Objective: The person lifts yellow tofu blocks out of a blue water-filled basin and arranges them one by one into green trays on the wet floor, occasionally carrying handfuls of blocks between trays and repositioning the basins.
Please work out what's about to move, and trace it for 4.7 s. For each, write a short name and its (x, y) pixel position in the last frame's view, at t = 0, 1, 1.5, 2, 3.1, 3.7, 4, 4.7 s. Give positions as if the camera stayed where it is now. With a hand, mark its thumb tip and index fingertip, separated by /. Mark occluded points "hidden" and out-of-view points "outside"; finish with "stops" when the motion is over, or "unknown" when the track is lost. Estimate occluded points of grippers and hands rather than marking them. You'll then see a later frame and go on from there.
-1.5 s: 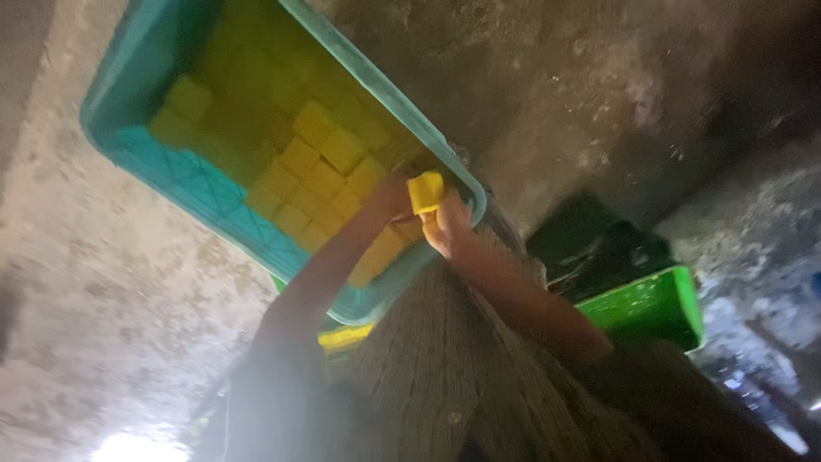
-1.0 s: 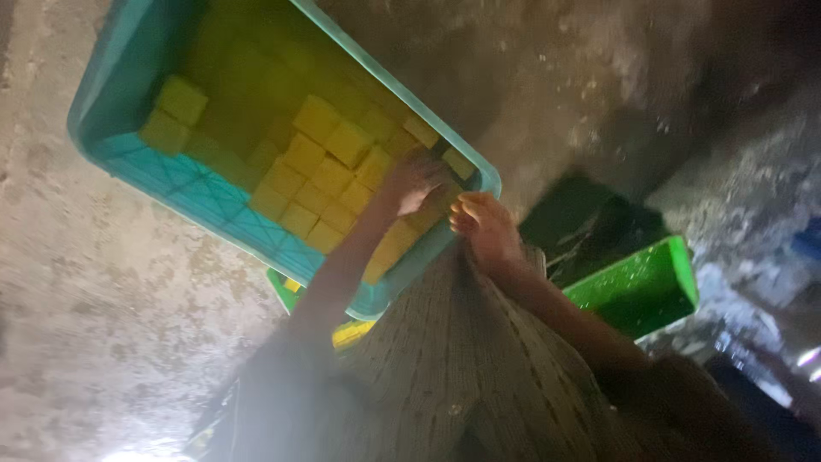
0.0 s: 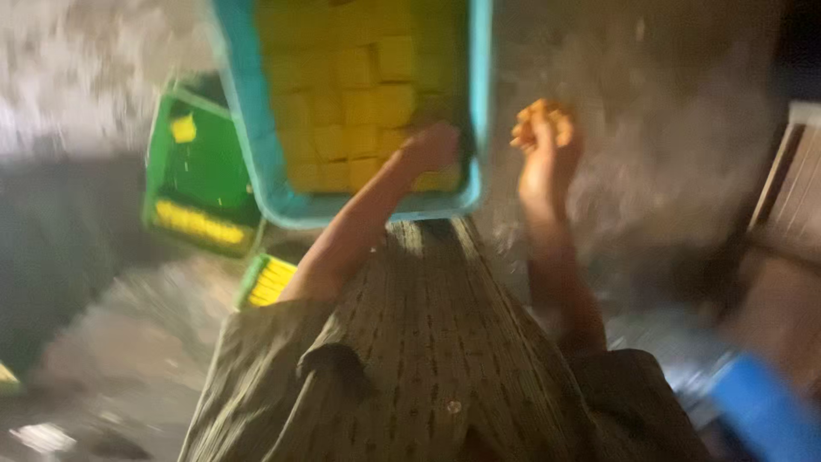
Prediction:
green plastic tray: (201, 167) (201, 175) (234, 172) (234, 165) (222, 184) stops
stack of yellow tofu blocks: hidden (168, 251) (195, 250) (175, 242) (161, 255) (224, 271) (237, 271) (232, 271)
stack of yellow tofu blocks: hidden (158, 228) (158, 228) (158, 228) (158, 228) (188, 210) (188, 186) (187, 192)
left hand: (450, 149)/(456, 133) (178, 294)/(175, 291) (217, 263)/(216, 261) (230, 262)/(228, 260) (187, 252)/(192, 235) (248, 287)/(241, 265) (262, 287)/(252, 263) (258, 285)/(247, 263)
right hand: (541, 113)/(537, 109) (191, 243)/(195, 233) (203, 238)/(217, 223) (186, 232)/(190, 218) (187, 253)/(167, 238) (171, 203)/(168, 190) (178, 182)/(175, 172) (177, 217)/(175, 197)

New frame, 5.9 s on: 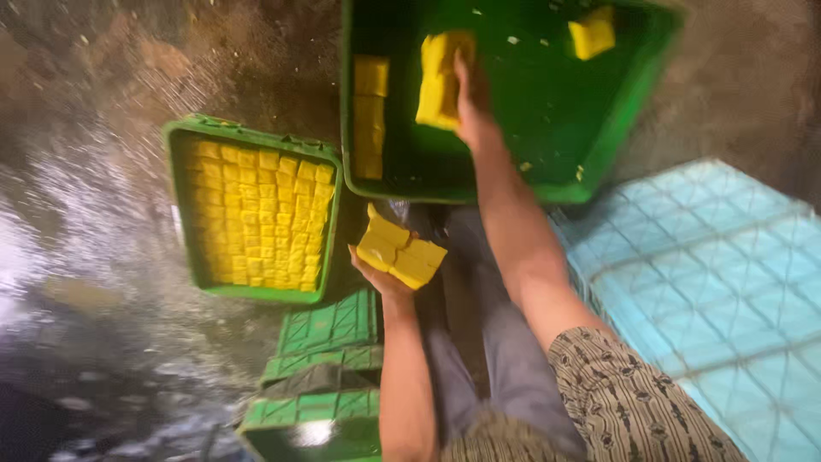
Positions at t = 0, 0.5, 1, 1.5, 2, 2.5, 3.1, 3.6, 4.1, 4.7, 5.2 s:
stack of yellow tofu blocks: (399, 252) outside outside outside outside outside outside outside outside outside outside
stack of yellow tofu blocks: (444, 81) outside outside outside outside outside hidden hidden hidden hidden hidden
left hand: (341, 243)/(373, 207) outside/(586, 394) outside outside outside outside outside outside outside outside outside
right hand: (459, 42)/(456, 35) outside outside outside outside outside outside outside outside outside outside

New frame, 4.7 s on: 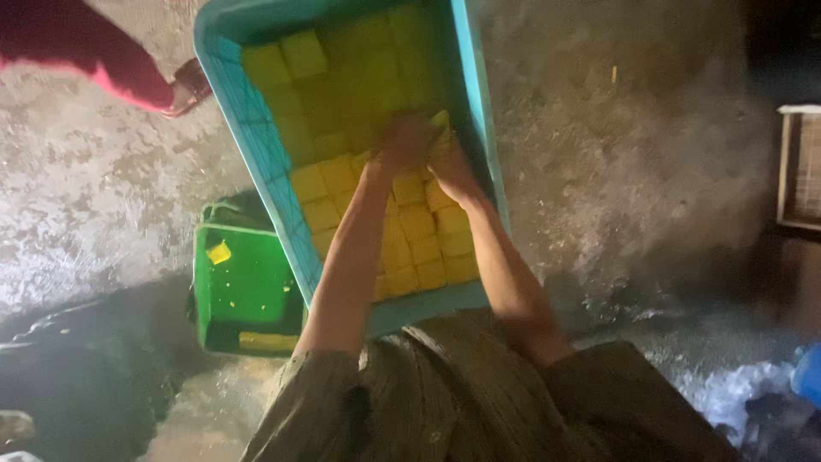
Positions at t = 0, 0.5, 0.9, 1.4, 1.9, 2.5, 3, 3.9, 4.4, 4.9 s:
pair of yellow tofu blocks: hidden hidden hidden hidden hidden hidden hidden (435, 33) (436, 93) (407, 47)
left hand: (444, 123)/(440, 104) (447, 136)/(440, 104) (424, 185)/(416, 153) (406, 247)/(406, 228) (425, 141)/(418, 121) (423, 128)/(408, 113) (429, 134)/(409, 117) (462, 150)/(446, 108) (474, 150)/(472, 120) (454, 145)/(446, 117)
right hand: (425, 154)/(437, 121) (434, 172)/(459, 144) (463, 256)/(479, 218) (451, 200)/(451, 172) (419, 105)/(442, 73) (415, 99)/(422, 106) (418, 77)/(429, 62) (436, 6)/outside (435, 73)/(432, 58) (399, 7)/(396, 4)

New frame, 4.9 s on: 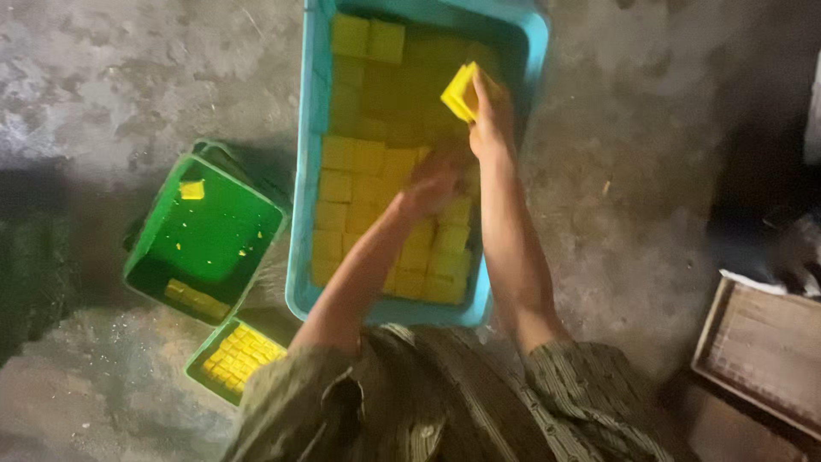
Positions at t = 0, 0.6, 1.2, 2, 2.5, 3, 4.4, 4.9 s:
pair of yellow tofu blocks: (467, 94) (410, 35) stops
left hand: (471, 192)/(473, 166) (454, 206)/(457, 173) (465, 219)/(460, 179) (456, 218)/(451, 182) (451, 216)/(436, 174) (452, 214)/(437, 173) (456, 153)/(461, 133) (408, 163)/(403, 135)
right hand: (481, 59)/(475, 56) (398, 18)/(428, 26) (453, 170)/(468, 178) (454, 157)/(455, 163) (445, 167)/(476, 147) (458, 174)/(486, 151) (454, 139)/(454, 143) (426, 133)/(433, 113)

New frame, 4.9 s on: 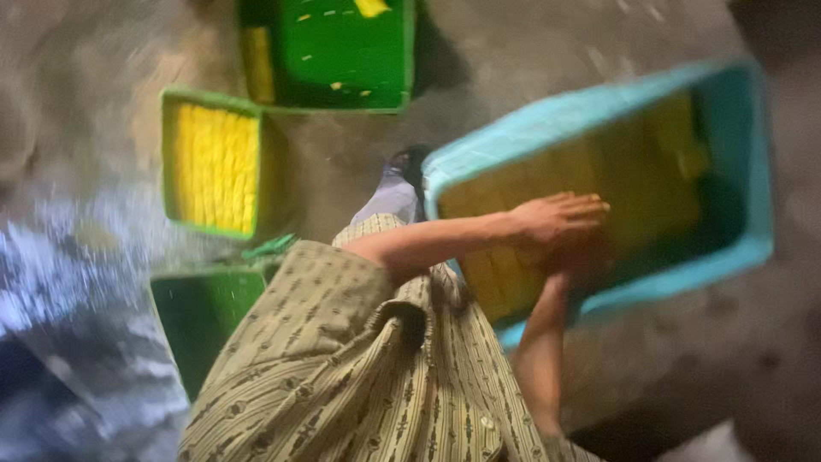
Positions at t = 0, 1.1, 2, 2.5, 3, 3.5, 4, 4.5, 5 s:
green plastic tray: (328, 45) (328, 45) (305, 68) (296, 63) (296, 69) (287, 35) stops
stack of yellow tofu blocks: (259, 64) (259, 64) (261, 82) (295, 74) (294, 78) (294, 75) (281, 74) (265, 79) (263, 101)
single yellow tofu block: (371, 6) hidden hidden hidden hidden hidden hidden hidden (352, 22)
left hand: (581, 236)/(603, 220) (224, 118)/(228, 113) (246, 129)/(245, 124) (247, 108)/(243, 98) (247, 118)/(244, 104) (258, 85)/(252, 74) (274, 76)/(288, 77) (250, 67)/(273, 70) (235, 82)/(261, 80)
right hand: (583, 224)/(599, 218) (249, 79)/(258, 65) (254, 84)/(269, 84) (296, 62)/(315, 59) (254, 62)/(257, 51) (289, 67)/(304, 61) (273, 68)/(290, 57) (267, 66)/(281, 49) (370, 20)/(376, 21)

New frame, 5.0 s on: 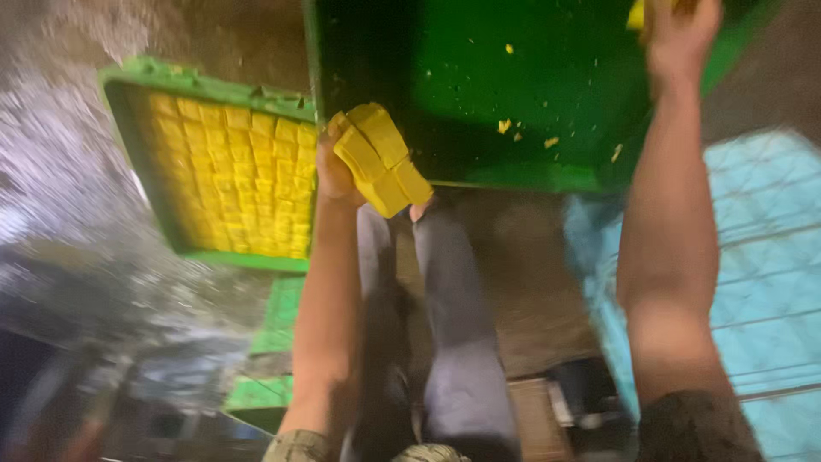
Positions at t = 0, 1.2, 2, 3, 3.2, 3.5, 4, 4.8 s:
green plastic tray: (513, 77) (528, 51) (284, 350) outside outside outside hidden hidden
stack of yellow tofu blocks: (380, 159) (318, 183) (389, 432) outside outside outside outside outside
single yellow tofu block: (648, 13) (751, 98) (442, 305) (249, 443) (316, 456) outside outside outside
left hand: (319, 124)/(372, 107) (257, 158)/(295, 132) (358, 448)/(355, 417) outside/(346, 447) outside outside outside outside
right hand: outside (805, 29)/(767, 28) (405, 332)/(374, 225) (225, 459)/(227, 430) outside/(287, 444) outside outside outside

